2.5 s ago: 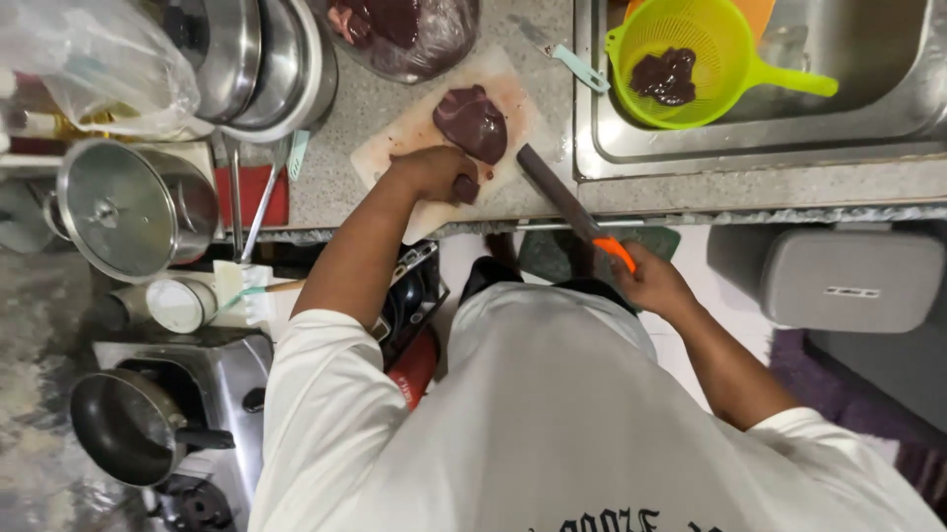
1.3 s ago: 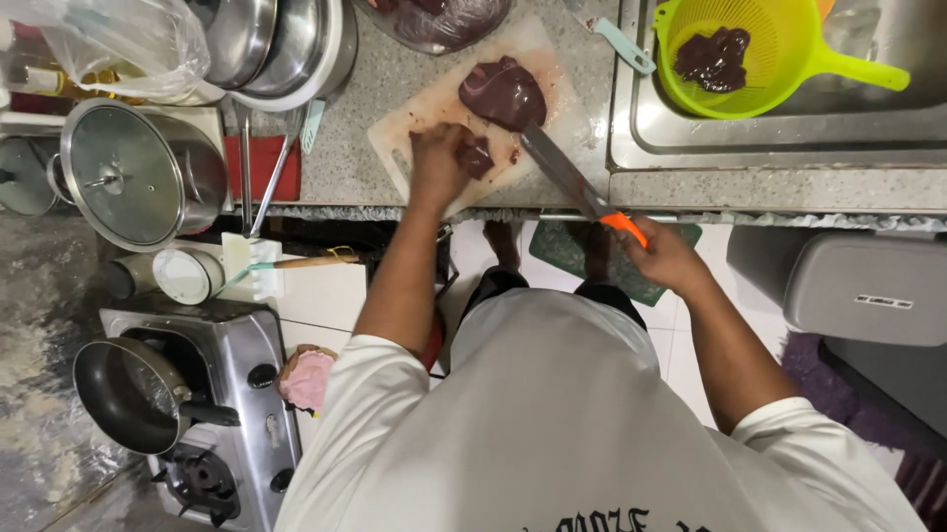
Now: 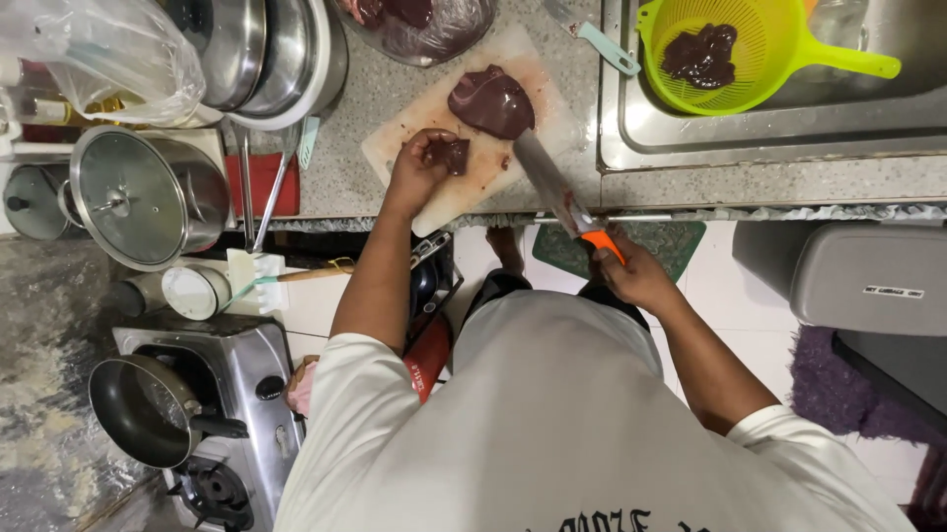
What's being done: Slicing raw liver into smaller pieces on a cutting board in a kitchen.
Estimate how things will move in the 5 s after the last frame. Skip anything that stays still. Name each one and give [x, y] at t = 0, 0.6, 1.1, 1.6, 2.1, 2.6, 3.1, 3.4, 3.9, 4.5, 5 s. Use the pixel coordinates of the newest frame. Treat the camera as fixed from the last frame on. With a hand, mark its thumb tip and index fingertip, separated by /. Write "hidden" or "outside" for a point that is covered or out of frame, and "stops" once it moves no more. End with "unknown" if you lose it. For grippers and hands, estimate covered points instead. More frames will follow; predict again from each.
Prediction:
cleaver with orange handle: [562, 197] [557, 199] [501, 197] [491, 202] [497, 205] [490, 205] [497, 187] [493, 199] [489, 195] stops
squarish piece of liver: [450, 154] [469, 159] stops
left hand: [449, 165]/[452, 139] [440, 157]/[437, 140] [471, 178]/[470, 141] [477, 187]/[477, 146] [478, 191]/[476, 150] stops
right hand: [603, 247]/[599, 258] [597, 250]/[597, 273] [521, 263]/[507, 274] [493, 264]/[478, 273] [498, 265]/[481, 272] [489, 265]/[474, 273] [502, 250]/[488, 262] [493, 264]/[482, 275] [490, 254]/[476, 267] [483, 243]/[477, 253] [479, 245]/[476, 256]

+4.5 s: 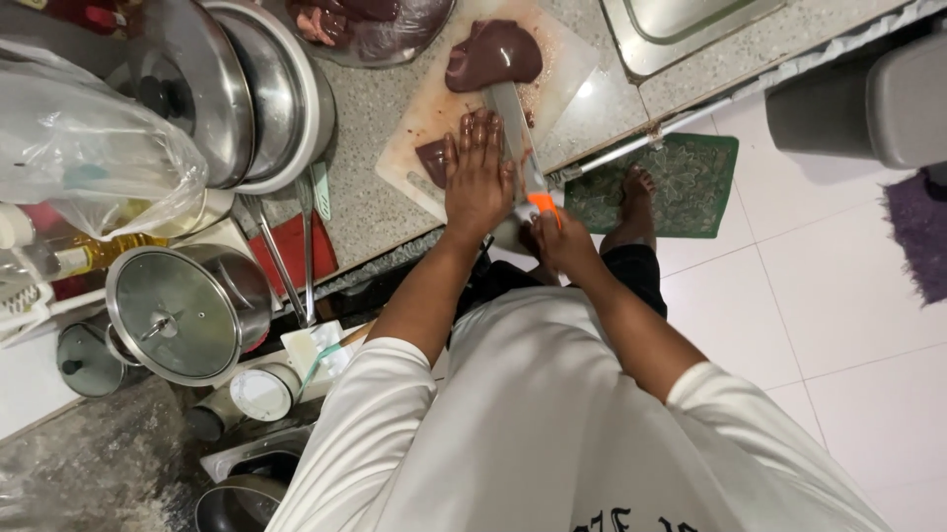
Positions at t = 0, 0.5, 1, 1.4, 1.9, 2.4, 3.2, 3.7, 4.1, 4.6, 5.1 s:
cleaver with orange handle: [522, 151] [519, 159] [518, 167] [521, 176] [503, 165] [513, 196] [666, 167] [810, 41] outside [755, 18] [650, 98]
squarish piece of liver: [494, 128] [494, 128] [494, 128] [494, 128] [494, 128] [494, 128] [501, 136] [530, 100] outside hidden hidden
left hand: [512, 162]/[498, 120] [512, 163]/[497, 119] [513, 166]/[495, 125] [514, 168]/[494, 123] [511, 166]/[491, 121] [497, 132]/[481, 94] [501, 155]/[495, 128] [544, 121]/[543, 87] outside [513, 112]/[501, 98] [456, 129]/[456, 110]
right hand: [542, 210]/[537, 227] [538, 216]/[537, 232] [540, 221]/[535, 246] [542, 222]/[536, 244] [526, 210]/[523, 232] [539, 222]/[537, 243] [693, 240]/[666, 263] [862, 133]/[825, 168] outside [859, 67]/[845, 96] [718, 158]/[713, 187]

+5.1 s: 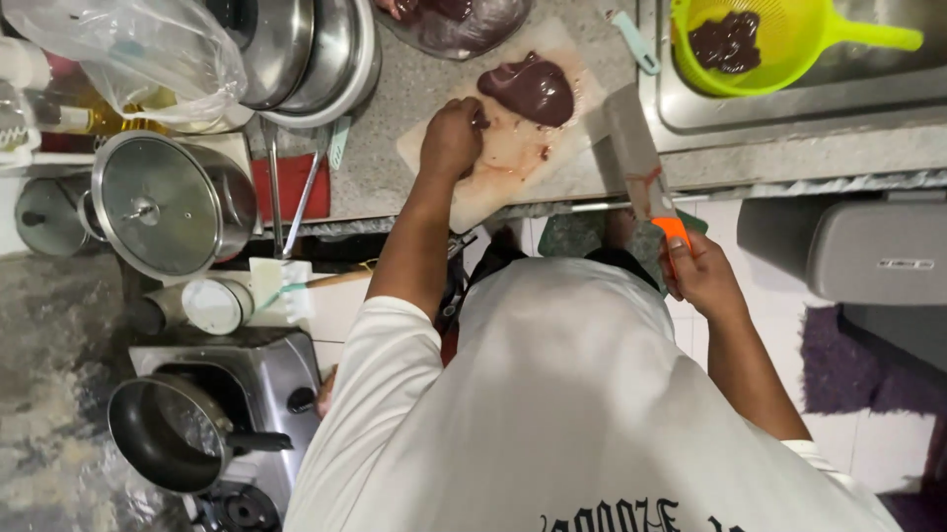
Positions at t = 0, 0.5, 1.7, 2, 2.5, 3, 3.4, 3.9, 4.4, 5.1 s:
cleaver with orange handle: [642, 168] [634, 184] [678, 166] [753, 170] [829, 141] [591, 164] [595, 183] [616, 174] [553, 168] [562, 180]
thin slice of liver: [478, 121] [490, 133] [531, 153] [543, 137] hidden hidden hidden hidden hidden hidden
small wedge of liver: [448, 151] [448, 151] [448, 151] [448, 151] [448, 151] [458, 157] [475, 151] [504, 143] [504, 144] [479, 149]
left hand: [475, 128]/[481, 112] [475, 118]/[497, 120] [528, 162]/[525, 149] [552, 148]/[547, 143] [661, 125]/[641, 103] [462, 175]/[450, 141] [477, 173]/[475, 150] [503, 161]/[514, 142] [505, 148]/[494, 118] [471, 151]/[469, 136]
right hand: [675, 236]/[664, 258] [659, 258]/[639, 275] [711, 241]/[692, 258] [776, 248]/[751, 266] [849, 222]/[829, 243] [639, 221]/[640, 252] [639, 243]/[629, 262] [655, 234]/[647, 259] [593, 221]/[595, 248] [602, 229]/[596, 243]

